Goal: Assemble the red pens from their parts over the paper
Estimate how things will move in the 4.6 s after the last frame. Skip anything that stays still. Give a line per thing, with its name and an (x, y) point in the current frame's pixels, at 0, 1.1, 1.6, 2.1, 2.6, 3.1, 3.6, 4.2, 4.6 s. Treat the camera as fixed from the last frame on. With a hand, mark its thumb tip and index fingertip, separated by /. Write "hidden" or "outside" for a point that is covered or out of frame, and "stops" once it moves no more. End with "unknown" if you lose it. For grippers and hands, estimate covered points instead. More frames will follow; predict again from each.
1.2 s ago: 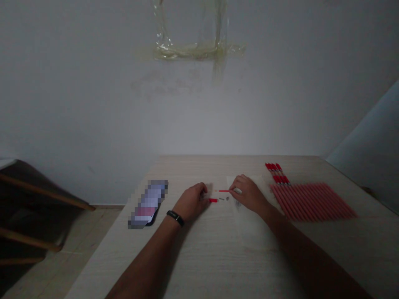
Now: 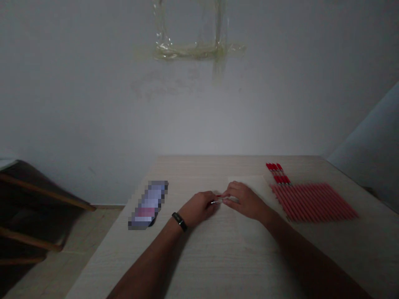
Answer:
left hand: (217, 205)/(219, 207) (218, 212)/(220, 211) (216, 213)/(216, 211) (216, 210)/(217, 207) (213, 209)/(217, 205) (216, 210)/(216, 208) (214, 210)/(215, 208) (218, 212)/(221, 212) (216, 210)/(216, 209)
right hand: (224, 201)/(223, 200) (225, 214)/(224, 211) (226, 211)/(229, 211) (228, 210)/(229, 209) (232, 209)/(231, 208) (232, 209)/(231, 207) (233, 205)/(233, 204) (229, 215)/(226, 213) (232, 213)/(230, 212)

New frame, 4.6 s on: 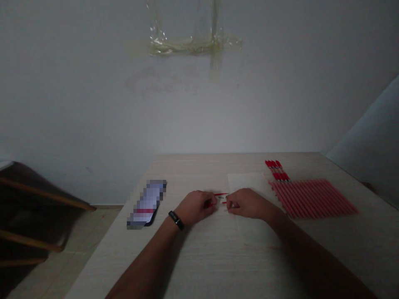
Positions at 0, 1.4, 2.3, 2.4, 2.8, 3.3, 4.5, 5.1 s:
clear pen barrel with red clip: (210, 203) (222, 210) stops
left hand: (215, 208)/(215, 207) (220, 212)/(223, 212) (197, 181)/(192, 188) (197, 181)/(192, 189) (200, 184)/(197, 189) (211, 199)/(212, 199) (214, 201)/(216, 201) (216, 203)/(217, 203)
right hand: (231, 211)/(230, 210) (231, 189)/(232, 191) (241, 182)/(242, 185) (241, 183)/(242, 185) (240, 184)/(241, 187) (235, 198)/(235, 198) (231, 199)/(229, 198) (230, 202)/(228, 201)

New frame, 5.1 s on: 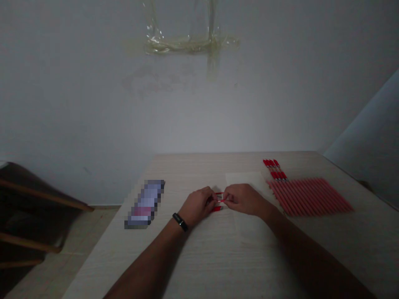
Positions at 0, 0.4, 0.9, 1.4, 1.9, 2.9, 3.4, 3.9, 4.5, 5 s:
clear pen barrel with red clip: (218, 208) (218, 208) (219, 207) (215, 197) (215, 197) (213, 198) (215, 208) (202, 196) stops
red pen grip section: hidden hidden hidden hidden hidden hidden hidden (209, 201) (209, 203) (214, 194)
red pen click plunger: (222, 201) (222, 198) (226, 193) (229, 189) (229, 191) hidden hidden hidden hidden hidden
left hand: (213, 202)/(215, 202) (216, 199)/(216, 201) (219, 209)/(221, 202) (212, 202)/(215, 200) (212, 201)/(217, 199) (211, 203)/(216, 201) (214, 209)/(216, 210) (196, 199)/(200, 198) (199, 200)/(200, 198) (202, 197)/(205, 195)
right hand: (227, 201)/(226, 200) (223, 201)/(222, 201) (229, 193)/(229, 194) (230, 190)/(230, 190) (228, 194)/(226, 194) (228, 191)/(227, 192) (227, 190)/(226, 192) (215, 203)/(215, 200) (213, 206)/(215, 204) (218, 196)/(218, 195)

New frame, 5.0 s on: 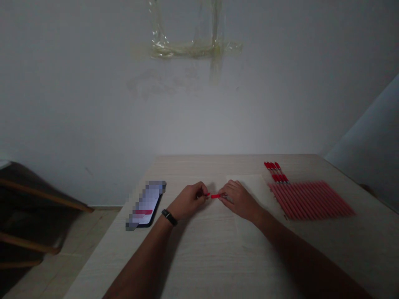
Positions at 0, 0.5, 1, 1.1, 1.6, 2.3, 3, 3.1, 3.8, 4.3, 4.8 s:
red pen grip section: (216, 196) (226, 184) (225, 187) (225, 188) (223, 191) (223, 193) (222, 193) (223, 193) (215, 195) (209, 193) (206, 190)
red ink refill: (221, 195) (221, 195) (221, 195) (221, 195) (221, 195) (221, 195) (221, 195) (221, 195) (221, 195) (220, 194) (227, 185)
left hand: (204, 199)/(207, 197) (212, 195)/(207, 193) (206, 199)/(209, 196) (205, 199)/(210, 196) (207, 199)/(213, 195) (208, 198)/(213, 196) (209, 198)/(213, 196) (210, 197)/(213, 196) (213, 197)/(214, 198) (207, 195)/(206, 197) (203, 192)/(203, 194)
right hand: (220, 198)/(220, 197) (229, 187)/(227, 186) (227, 189)/(225, 188) (227, 190)/(224, 189) (226, 192)/(226, 193) (225, 196)/(226, 194) (225, 194)/(228, 195) (225, 194)/(228, 197) (228, 189)/(229, 191) (226, 192)/(227, 194) (235, 182)/(235, 186)

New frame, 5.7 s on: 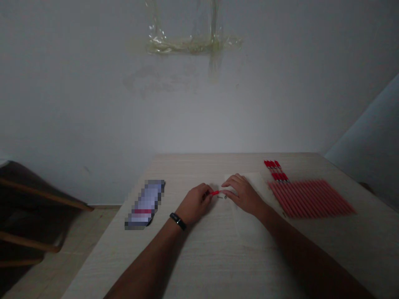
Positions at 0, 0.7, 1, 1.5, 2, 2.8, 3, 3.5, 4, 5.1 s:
right hand: (223, 192)/(223, 190) (222, 197)/(223, 196) (219, 198)/(221, 199) (223, 193)/(224, 193) (220, 195)/(222, 195) (224, 195)/(224, 194) (225, 198)/(226, 196) (226, 193)/(225, 192) (223, 196)/(223, 195) (223, 192)/(225, 197)

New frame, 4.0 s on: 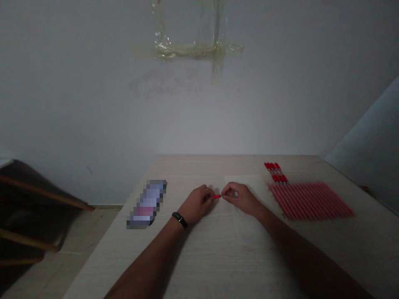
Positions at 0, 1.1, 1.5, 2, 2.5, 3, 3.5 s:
red pen grip section: (217, 197) (219, 196) (219, 196) (218, 198) (219, 194) (219, 192) (224, 189)
silver pen tip cone: (223, 195) (225, 195) (224, 196) hidden hidden hidden (230, 186)
right hand: (224, 197)/(223, 196) (223, 193)/(226, 198) (224, 193)/(227, 199) (223, 195)/(226, 200) (223, 192)/(225, 197) (224, 189)/(227, 201) (230, 181)/(230, 192)

